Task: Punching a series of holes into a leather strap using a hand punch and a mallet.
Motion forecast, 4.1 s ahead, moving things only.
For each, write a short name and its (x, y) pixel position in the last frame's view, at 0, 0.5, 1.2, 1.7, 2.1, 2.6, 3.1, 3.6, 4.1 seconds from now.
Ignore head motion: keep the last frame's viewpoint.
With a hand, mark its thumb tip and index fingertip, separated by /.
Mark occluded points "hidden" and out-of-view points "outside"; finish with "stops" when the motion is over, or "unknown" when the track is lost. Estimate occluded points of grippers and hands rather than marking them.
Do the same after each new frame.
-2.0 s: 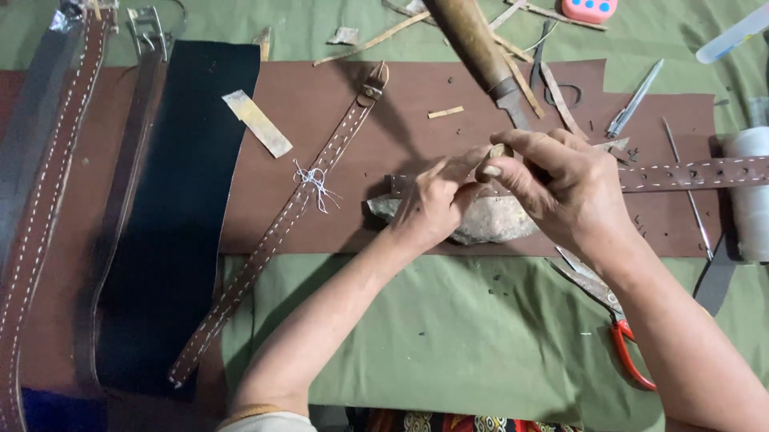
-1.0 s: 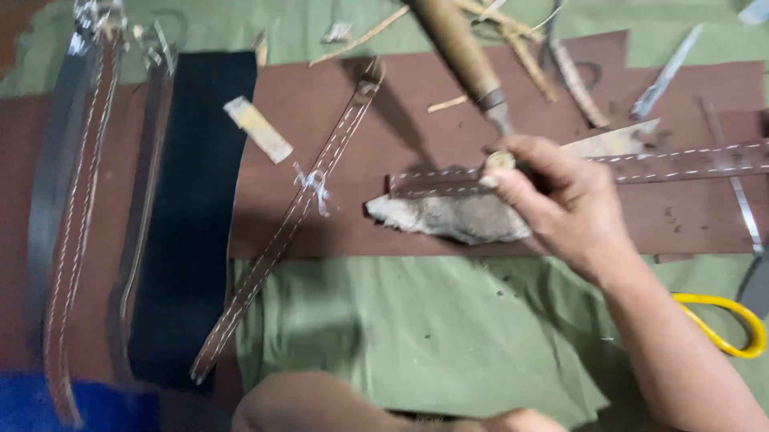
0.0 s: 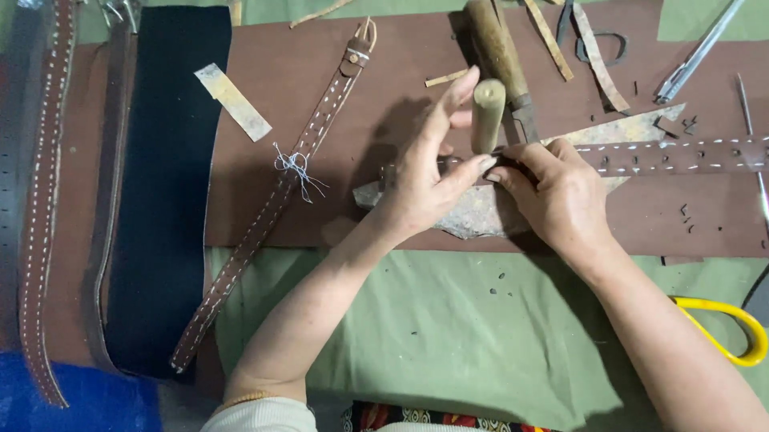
hand punch with pale wooden handle: (487, 120) (431, 109) (400, 118) (411, 127) (423, 131) (438, 132) (444, 146) (446, 138) (441, 131)
wooden-handled chisel used as mallet: (505, 70) (500, 68) (504, 72) (507, 77) (506, 73) (472, 70) (451, 72) (651, 35) (674, 91)
left hand: (490, 154)/(468, 73) (470, 134)/(445, 106) (422, 148)/(413, 105) (434, 154)/(426, 114) (436, 153)/(435, 119) (446, 161)/(440, 118) (443, 172)/(449, 136) (448, 165)/(448, 128) (448, 162)/(442, 109)
right hand: (501, 170)/(506, 151) (490, 171)/(503, 153) (489, 174)/(506, 155) (488, 174)/(507, 157) (488, 174)/(508, 155) (522, 171)/(529, 115) (537, 180)/(511, 132) (642, 290)/(622, 158) (566, 193)/(621, 185)

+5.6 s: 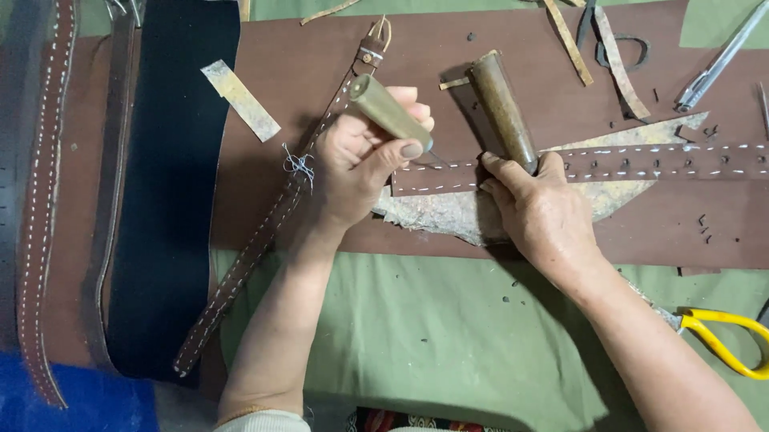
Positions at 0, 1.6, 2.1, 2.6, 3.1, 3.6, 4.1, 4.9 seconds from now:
hand punch with pale wooden handle: (394, 118) (455, 154) (439, 168) (459, 149) (450, 162) (433, 145) (385, 128) (418, 149)
wooden-handled chisel used as mallet: (509, 122) outside (448, 142) (522, 104) (525, 104) stops
left hand: (425, 145)/(414, 101) (456, 176)/(465, 144) (456, 181)/(466, 157) (483, 176)/(478, 145) (487, 181)/(452, 148) (463, 173)/(461, 142) (420, 153)/(421, 126) (446, 170)/(445, 160)
right hand: (492, 186)/(489, 162) (735, 251)/outside (608, 255)/(533, 207) (506, 184)/(506, 151) (505, 190)/(507, 156) stops

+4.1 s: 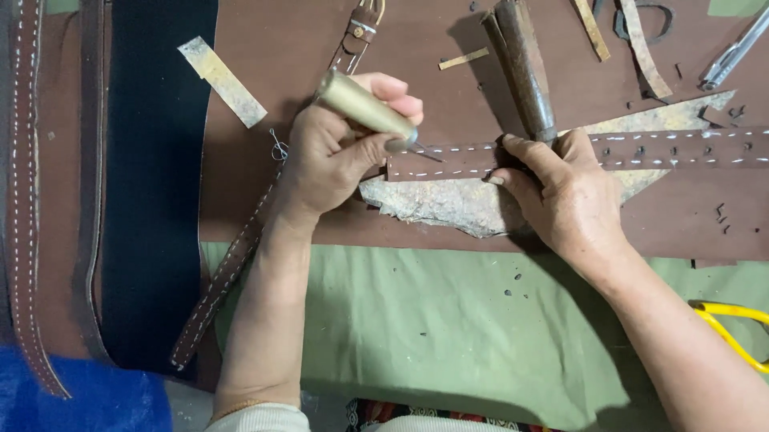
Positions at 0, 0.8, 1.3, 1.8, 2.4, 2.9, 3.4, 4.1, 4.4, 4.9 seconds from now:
hand punch with pale wooden handle: (373, 112) (408, 135) (445, 159) (476, 159) (466, 152) (433, 128) (458, 133) (406, 121) (389, 114) (353, 98)
wooden-handled chisel used as mallet: (529, 82) (530, 85) (529, 81) (458, 107) (496, 36) (519, 61) (545, 83) (526, 96) (527, 97) (521, 93)
left hand: (411, 140)/(412, 109) (439, 157)/(438, 147) (467, 183)/(476, 153) (480, 192)/(479, 158) (476, 187)/(481, 139) (448, 162)/(455, 121) (498, 168)/(454, 128) (444, 158)/(429, 141) (429, 142)/(417, 116) (401, 108)/(385, 109)
right hand: (500, 178)/(509, 141) (500, 178)/(510, 141) (506, 175)/(513, 133) (606, 242)/(535, 151) (498, 107)/(490, 54) (504, 137)/(495, 120) (518, 125)/(511, 116) (492, 151)/(494, 132) (489, 156)/(496, 137) (479, 170)/(491, 140)

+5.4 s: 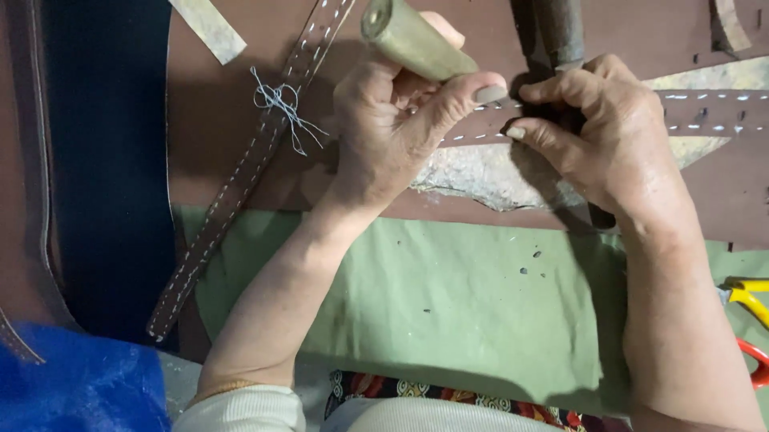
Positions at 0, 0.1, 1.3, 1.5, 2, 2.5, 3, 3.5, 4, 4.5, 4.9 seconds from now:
hand punch with pale wooden handle: (423, 48) (429, 43) (437, 56) (460, 83) (514, 83) (524, 100) (502, 61) (467, 53) (440, 24) (448, 16) (442, 14)
wooden-handled chisel used as mallet: (561, 34) (565, 34) (562, 35) (559, 29) hidden outside outside (594, 21) (600, 23) (598, 18) (598, 25)
left hand: (491, 88)/(458, 48) (492, 87)/(458, 51) (502, 87)/(461, 81) (517, 110)/(476, 90) (547, 114)/(497, 89) (559, 118)/(543, 92) (522, 108)/(546, 18) (533, 105)/(461, 48) (474, 56)/(473, 25) (484, 71)/(468, 4) (477, 63)/(468, 2)
right hand: (518, 124)/(527, 86) (518, 124)/(528, 86) (515, 121)/(526, 92) (513, 116)/(527, 97) outside (668, 190)/(613, 113) (561, 109)/(561, 73) (546, 121)/(551, 83) (545, 125)/(555, 89) stops

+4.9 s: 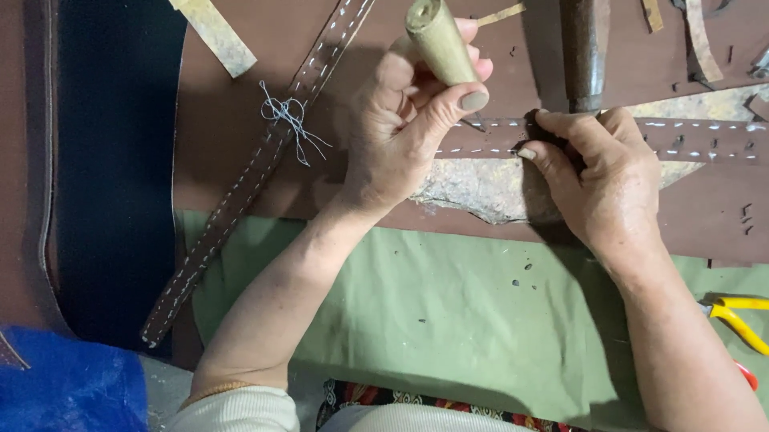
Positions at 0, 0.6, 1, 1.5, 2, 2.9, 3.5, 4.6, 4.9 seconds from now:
hand punch with pale wooden handle: (445, 48) (446, 53) (468, 83) (527, 107) (533, 112) (462, 92) (425, 83) (427, 76) (498, 107)
wooden-handled chisel used as mallet: (584, 60) (583, 60) (586, 67) outside (600, 39) (570, 91) (581, 97) (580, 79) (582, 84)
left hand: (476, 93)/(469, 39) (477, 97)/(464, 43) (510, 118)/(462, 79) (557, 135)/(511, 105) (546, 143)/(513, 115) (504, 127)/(458, 107) (458, 96)/(433, 86) (460, 93)/(439, 74) (507, 142)/(502, 117)
right hand: (532, 148)/(543, 115) (531, 148)/(542, 115) (532, 149)/(545, 117) (665, 144)/(734, 12) (701, 264)/(632, 154) (522, 144)/(533, 115) (524, 146)/(539, 117) (517, 149)/(540, 123) (515, 139)/(535, 122)

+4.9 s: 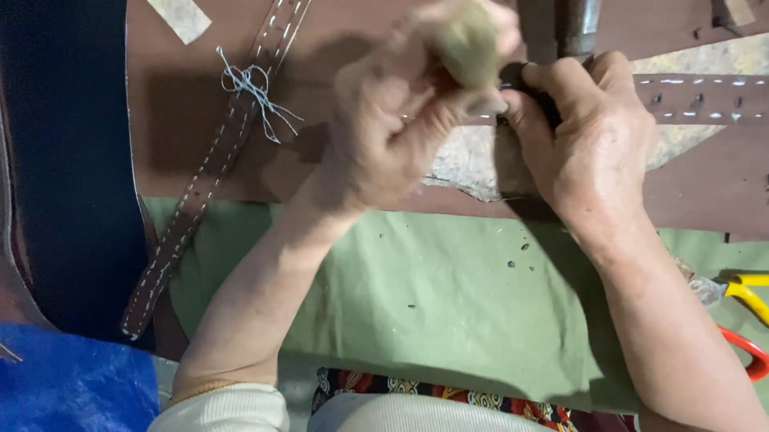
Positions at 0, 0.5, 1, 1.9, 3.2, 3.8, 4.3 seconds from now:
hand punch with pale wooden handle: (469, 48) (428, 15) (399, 33) (451, 100) (414, 104) (468, 116) (420, 130)
wooden-handled chisel used as mallet: (577, 29) (571, 24) (570, 38) (568, 22) (574, 9) stops
left hand: (480, 90)/(475, 60) (466, 54)/(462, 7) (439, 57)/(443, 38) (494, 130)/(494, 90) (514, 109)/(465, 88) (516, 135)/(496, 82) (467, 104)/(473, 97)
right hand: (502, 98)/(525, 78) (505, 95)/(527, 84) (509, 92)/(529, 87) (515, 85)/(542, 98) (503, 86)/(545, 89) (502, 91)/(541, 91) (487, 102)/(545, 96)

